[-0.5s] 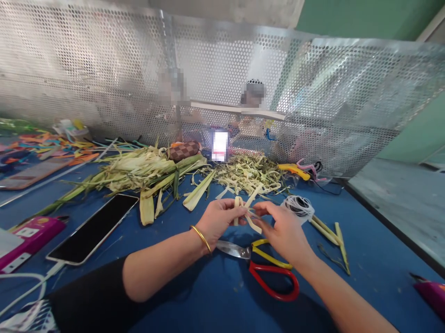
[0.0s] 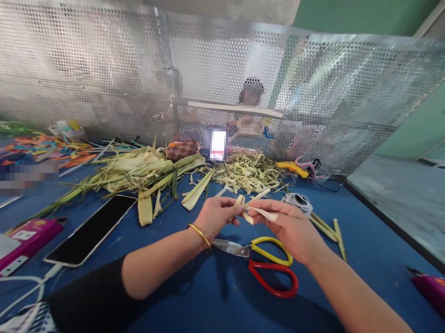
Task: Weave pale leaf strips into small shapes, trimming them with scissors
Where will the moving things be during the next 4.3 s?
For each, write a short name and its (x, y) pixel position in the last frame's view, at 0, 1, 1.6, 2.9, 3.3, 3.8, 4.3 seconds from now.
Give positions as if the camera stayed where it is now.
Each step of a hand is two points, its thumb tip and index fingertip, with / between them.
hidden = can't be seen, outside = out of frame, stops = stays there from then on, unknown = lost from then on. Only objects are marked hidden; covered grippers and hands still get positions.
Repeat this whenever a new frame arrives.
pale woven leaf strips: (247, 211) (251, 216) (260, 236) (241, 215) (241, 213) stops
left hand: (248, 208)/(247, 210) (252, 223)/(251, 224) (267, 244)/(263, 248) (259, 216)/(246, 228) (252, 209)/(248, 215) (251, 203)/(247, 217) (257, 211)/(246, 221)
right hand: (262, 212)/(253, 209) (253, 217)/(254, 221) (262, 203)/(265, 214) (241, 237)/(234, 233) (247, 244)/(234, 237) (254, 213)/(254, 221) (260, 204)/(258, 221)

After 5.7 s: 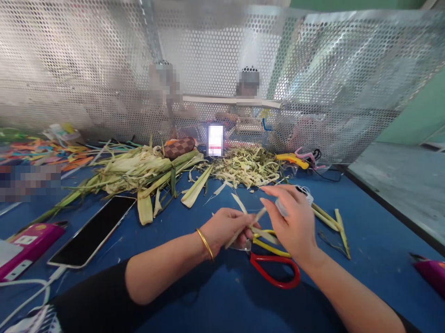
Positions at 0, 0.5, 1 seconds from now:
pale woven leaf strips: (250, 223) (243, 203) (242, 205)
left hand: (259, 216)/(258, 230) (252, 207)/(250, 205) (252, 213)/(252, 208)
right hand: (263, 203)/(257, 198) (247, 230)/(235, 226) (256, 208)/(251, 204)

